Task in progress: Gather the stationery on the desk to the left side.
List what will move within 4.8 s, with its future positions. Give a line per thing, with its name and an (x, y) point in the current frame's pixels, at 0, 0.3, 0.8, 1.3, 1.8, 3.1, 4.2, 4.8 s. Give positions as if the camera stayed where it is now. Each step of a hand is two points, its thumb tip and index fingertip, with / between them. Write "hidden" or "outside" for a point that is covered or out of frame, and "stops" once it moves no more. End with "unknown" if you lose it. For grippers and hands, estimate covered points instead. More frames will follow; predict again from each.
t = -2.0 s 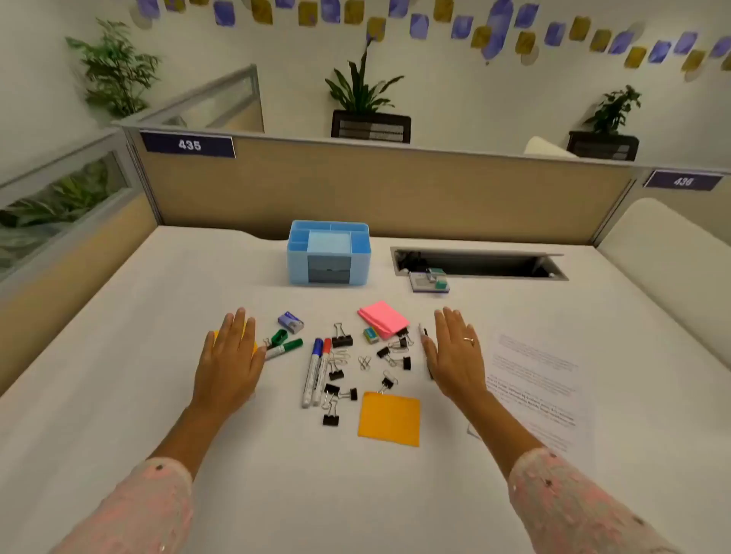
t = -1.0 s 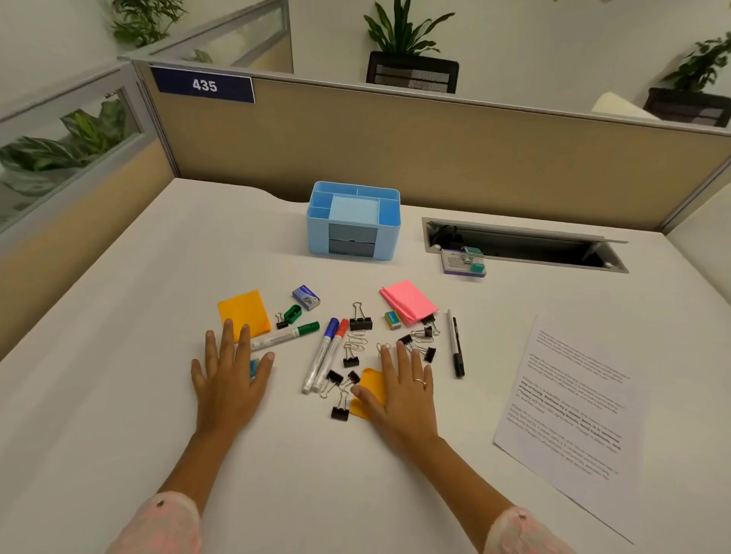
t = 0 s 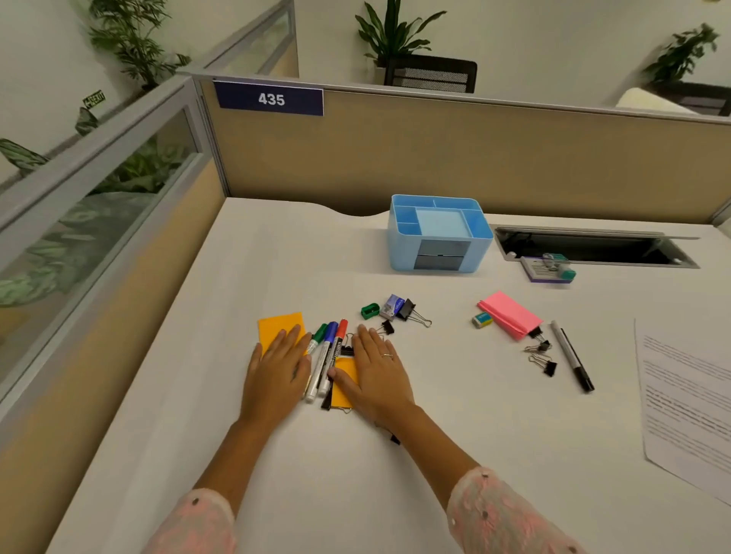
yellow sticky note pad: (344, 382) (307, 391) (298, 389) (305, 391) (328, 382) (323, 410) (325, 410) (289, 419)
yellow sticky note pad: (281, 330) (259, 332) (250, 343) (250, 343) (256, 335) (236, 335) (234, 341) (229, 339)
pink sticky note pad: (509, 315) (509, 315) (509, 315) (506, 312) (434, 301) (316, 315) (318, 318) (294, 310)
blue-capped marker: (321, 360) (289, 349) (275, 367) (275, 367) (277, 366) (249, 389) (252, 391) (246, 386)
red-capped marker: (332, 358) (300, 352) (287, 362) (287, 362) (287, 362) (265, 393) (266, 392) (259, 391)
green-capped marker: (313, 344) (299, 351) (270, 366) stops
black and silver pen: (572, 356) (572, 356) (572, 356) hidden hidden (325, 324) (326, 325) (294, 322)
small blue box: (393, 306) (393, 306) (393, 306) (393, 306) (385, 303) (268, 312) (268, 312) (257, 310)
green sharpener: (370, 311) (370, 311) (370, 311) (370, 311) (370, 311) (370, 311) (370, 311) (266, 322)
small teal eraser: (482, 320) (482, 320) (482, 320) (482, 320) (418, 318) (298, 338) (297, 339) (278, 335)
small teal eraser: hidden hidden (254, 392) (254, 392) hidden hidden (241, 403) hidden
large black binder clip: (409, 311) (409, 311) (409, 311) (409, 311) (398, 311) (275, 349) (275, 349) (266, 353)
left hand: (303, 357)/(307, 332) (289, 355)/(280, 327) (373, 399)/(370, 364) (383, 383)/(381, 359) (278, 356)/(257, 331) (262, 369)/(241, 333) (235, 377)/(223, 351) (233, 373)/(222, 345)
right hand: (332, 366)/(355, 329) (299, 368)/(321, 333) (443, 331)/(464, 308) (503, 334)/(531, 306) (417, 311)/(431, 299) (320, 332)/(340, 299) (345, 340)/(362, 319) (279, 342)/(304, 314)

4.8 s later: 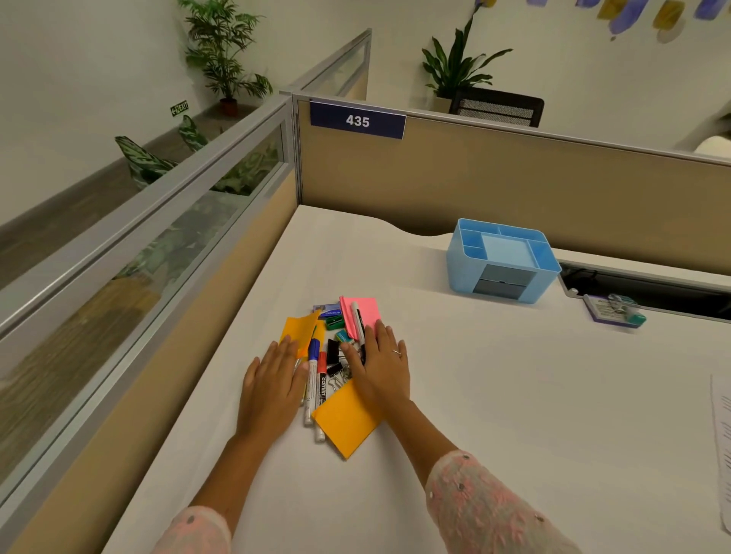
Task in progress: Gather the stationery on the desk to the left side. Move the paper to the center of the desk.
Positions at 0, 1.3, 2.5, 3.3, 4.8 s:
printed paper sheet: (723, 451) (723, 451) (669, 447) (661, 445) (519, 396)
small teal eraser: (344, 337) (361, 341) stops
left hand: (303, 366)/(292, 339) (522, 436)/(492, 396) (522, 436)/(489, 402) (520, 436)/(489, 406) (544, 451)/(516, 404)
right hand: (347, 343)/(368, 321) (648, 435)/(645, 416) (715, 442)/outside outside (628, 449)/(623, 426)

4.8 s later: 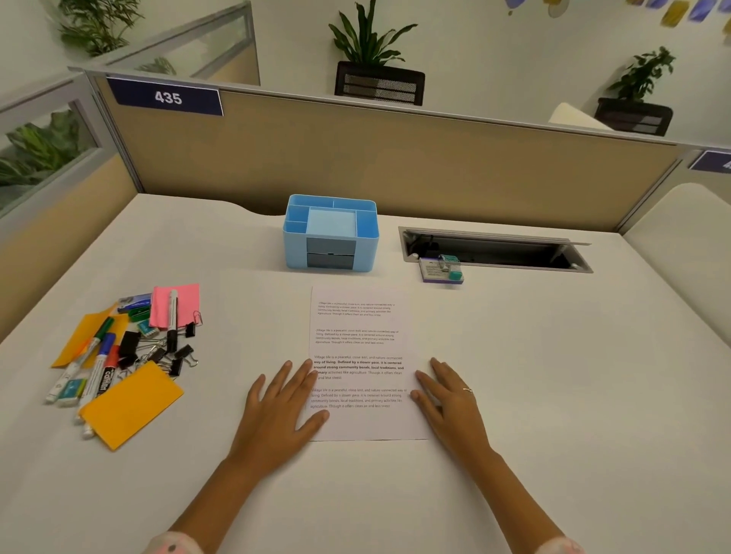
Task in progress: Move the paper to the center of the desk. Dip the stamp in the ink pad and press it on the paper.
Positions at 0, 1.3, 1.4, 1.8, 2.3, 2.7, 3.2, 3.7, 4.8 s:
teal-handled stamp: (451, 267) (451, 267) (451, 267) (455, 265) (480, 270) (450, 263) (449, 260) (452, 263) (498, 291)
left hand: (323, 409)/(314, 369) (416, 284)/(409, 260) (423, 277)/(415, 254) (436, 278)/(427, 252) (425, 242)/(426, 251) (421, 243)/(418, 256) (424, 239)/(420, 248) (424, 241)/(426, 253) (428, 257)/(437, 255)
right hand: (414, 394)/(418, 374) (456, 293)/(474, 284) (455, 284)/(470, 275) (456, 271)/(466, 266) (490, 268)/(498, 266) (446, 258)/(458, 249) (445, 255)/(454, 250) (449, 258)/(460, 251) (499, 292)/(511, 294)

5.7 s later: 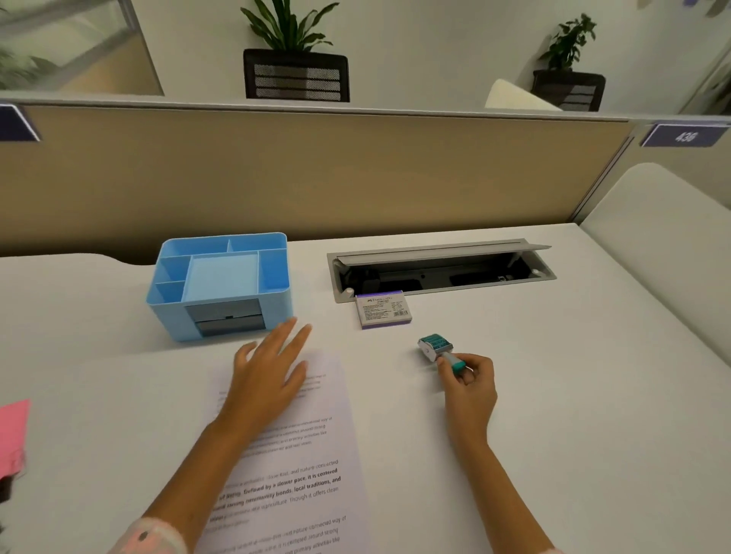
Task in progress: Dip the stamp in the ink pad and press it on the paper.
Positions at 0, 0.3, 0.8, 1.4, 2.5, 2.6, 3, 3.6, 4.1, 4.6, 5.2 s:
teal-handled stamp: (442, 353) (438, 400) (427, 451) (406, 490) outside outside outside outside outside outside (380, 551)
left hand: (307, 362)/(306, 325) (204, 475)/(199, 420) outside/(219, 537) outside/(217, 539) outside/(218, 536) stops
right hand: (443, 359)/(457, 356) (443, 409)/(458, 402) (442, 447)/(425, 448) (414, 488)/(425, 464) outside outside outside/(354, 552) outside outside outside (385, 539)/(394, 535)

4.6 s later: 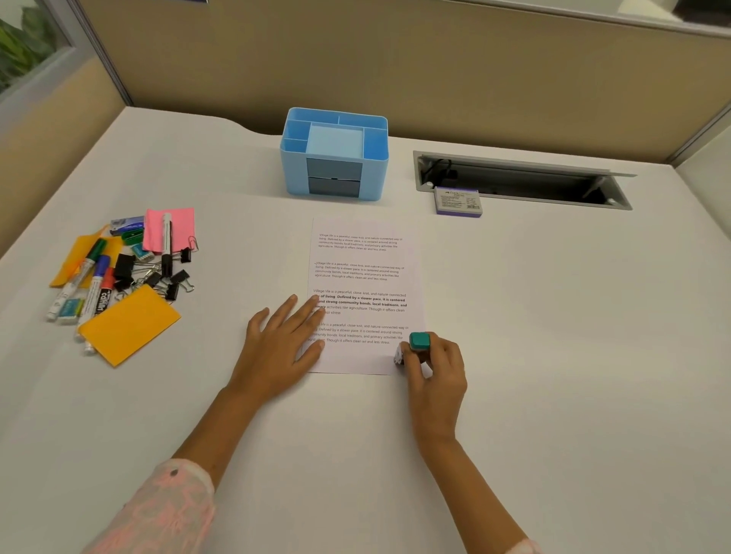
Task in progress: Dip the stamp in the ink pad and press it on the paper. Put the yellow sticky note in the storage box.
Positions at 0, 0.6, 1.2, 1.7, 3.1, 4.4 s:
teal-handled stamp: (413, 348) (440, 329) (469, 261) (476, 204) (470, 199) (470, 199)
left hand: (318, 341)/(320, 310) (317, 342)/(322, 311) (313, 304)/(311, 278) (323, 256)/(318, 237) (305, 295)/(305, 270) (222, 334)/(232, 313)
right hand: (407, 349)/(417, 335) (446, 320)/(453, 322) (473, 262)/(485, 256) (472, 207)/(486, 207) (424, 314)/(426, 294) (320, 306)/(325, 291)

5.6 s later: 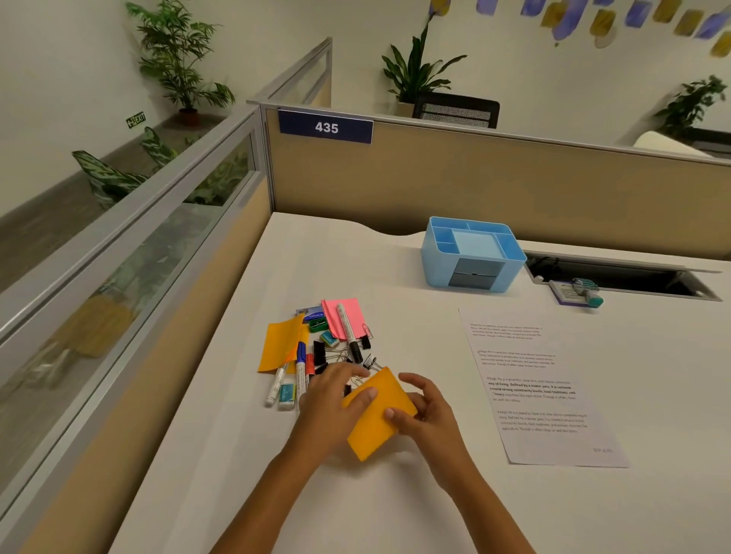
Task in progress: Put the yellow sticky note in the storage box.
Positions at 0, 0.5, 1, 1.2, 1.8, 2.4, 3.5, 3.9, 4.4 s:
yellow sticky note pad: (378, 412) (379, 390) (409, 363) (406, 369) (406, 371) (405, 333) (444, 422) (455, 384) (481, 329)
yellow sticky note pad: (282, 344) (282, 344) (287, 338) (284, 339) (279, 327) (338, 350) (440, 419) (448, 383) (470, 333)
left hand: (373, 384)/(368, 368) (362, 375)/(360, 375) (275, 339)/(270, 339) (279, 343)/(245, 350) (259, 320)/(255, 328) (320, 334)/(320, 318) (407, 419)/(406, 423) (425, 391)/(422, 411) (446, 345)/(449, 361)
right hand: (383, 410)/(396, 378) (369, 416)/(378, 391) (417, 374)/(418, 385) (417, 376)/(417, 383) (418, 379)/(417, 380) (423, 334)/(418, 330) (466, 446)/(461, 444) (476, 406)/(477, 403) (507, 343)/(510, 338)

